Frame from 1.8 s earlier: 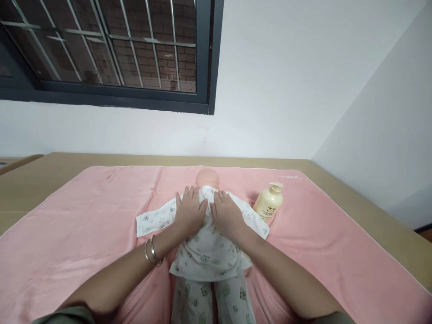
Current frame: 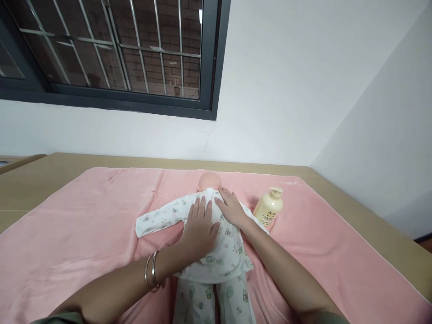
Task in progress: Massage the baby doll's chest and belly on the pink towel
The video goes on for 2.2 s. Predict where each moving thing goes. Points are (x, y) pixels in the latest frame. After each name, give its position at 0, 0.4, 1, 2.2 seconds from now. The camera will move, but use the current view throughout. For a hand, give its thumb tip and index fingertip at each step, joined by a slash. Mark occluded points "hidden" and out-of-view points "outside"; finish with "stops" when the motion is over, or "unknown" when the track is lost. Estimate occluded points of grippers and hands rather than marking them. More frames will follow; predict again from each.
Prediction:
left hand: (214, 218)/(210, 200) (205, 206)/(202, 193) (205, 207)/(203, 195) (193, 200)/(193, 190)
right hand: (215, 198)/(218, 189) (212, 206)/(213, 194) (215, 203)/(217, 196) (203, 221)/(200, 203)

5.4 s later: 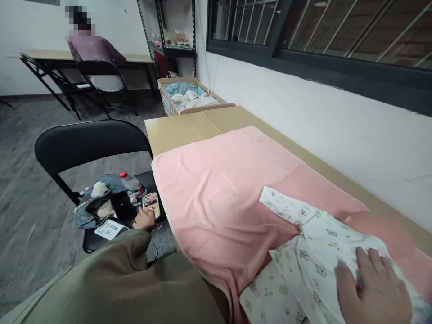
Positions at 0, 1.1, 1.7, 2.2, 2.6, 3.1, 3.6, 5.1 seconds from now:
baby doll in white patterned pajamas: (327, 268) (353, 298) stops
left hand: (162, 207)/(156, 205) outside outside outside unknown

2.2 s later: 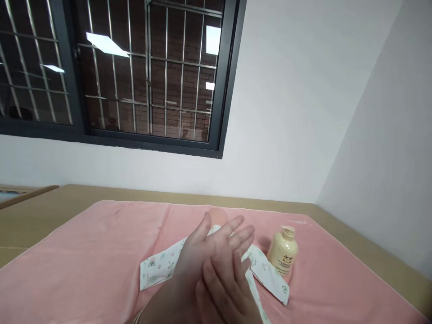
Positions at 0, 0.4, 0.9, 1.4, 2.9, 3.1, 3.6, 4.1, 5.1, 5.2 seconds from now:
baby doll in white patterned pajamas: (219, 274) (219, 274) (219, 274) (219, 274) (219, 274) (223, 292) (218, 289) (218, 299) (220, 300) (221, 301)
left hand: (212, 209)/(238, 208) (221, 215)/(259, 218) (222, 222)/(244, 215) (219, 233)/(223, 224) (240, 303)/(246, 285) (220, 250)/(223, 240) (214, 235)/(213, 232) (214, 244)/(214, 232) (215, 244)/(212, 228) (213, 240)/(210, 224)
right hand: (199, 286)/(193, 266) (216, 286)/(206, 269) (228, 305)/(214, 282) (234, 275)/(217, 274) (217, 283)/(210, 283) (238, 266)/(226, 257) (222, 250)/(224, 235) (224, 252)/(224, 241) (226, 253)/(224, 245) (229, 259)/(228, 270)

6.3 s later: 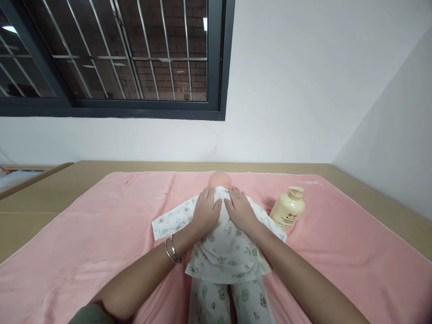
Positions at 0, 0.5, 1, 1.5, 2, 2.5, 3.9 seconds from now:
left hand: (218, 199)/(216, 189) (220, 211)/(215, 196) (223, 217)/(221, 200) (223, 221)/(222, 204) (214, 205)/(214, 193) (218, 208)/(218, 194) (216, 214)/(218, 199)
right hand: (227, 199)/(228, 188) (226, 198)/(228, 191) (227, 197)/(227, 187) (230, 200)/(231, 191) (227, 208)/(226, 197) (227, 203)/(229, 192) (223, 215)/(225, 200)

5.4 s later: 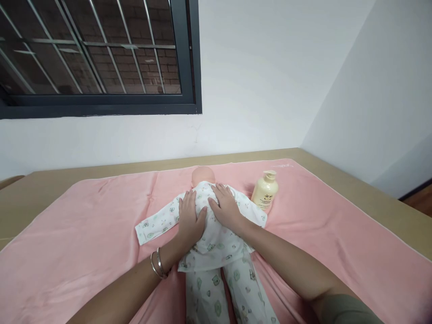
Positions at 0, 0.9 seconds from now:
left hand: (203, 206)/(197, 190) (196, 208)/(187, 190)
right hand: (210, 197)/(210, 186) (206, 206)/(202, 187)

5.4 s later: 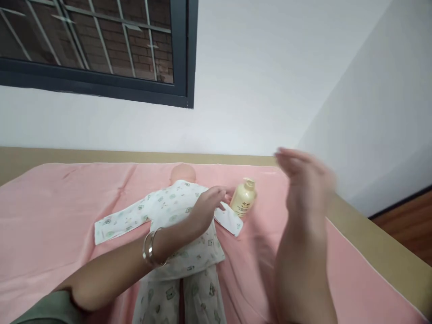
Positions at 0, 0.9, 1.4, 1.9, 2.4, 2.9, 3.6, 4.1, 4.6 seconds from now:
left hand: (222, 189)/(228, 190) (215, 206)/(236, 225) (162, 197)/(191, 212) (153, 175)/(181, 178) (99, 162)/(155, 162) (153, 182)/(182, 178) (166, 199)/(163, 185) (166, 204)/(160, 187) (170, 206)/(162, 188)

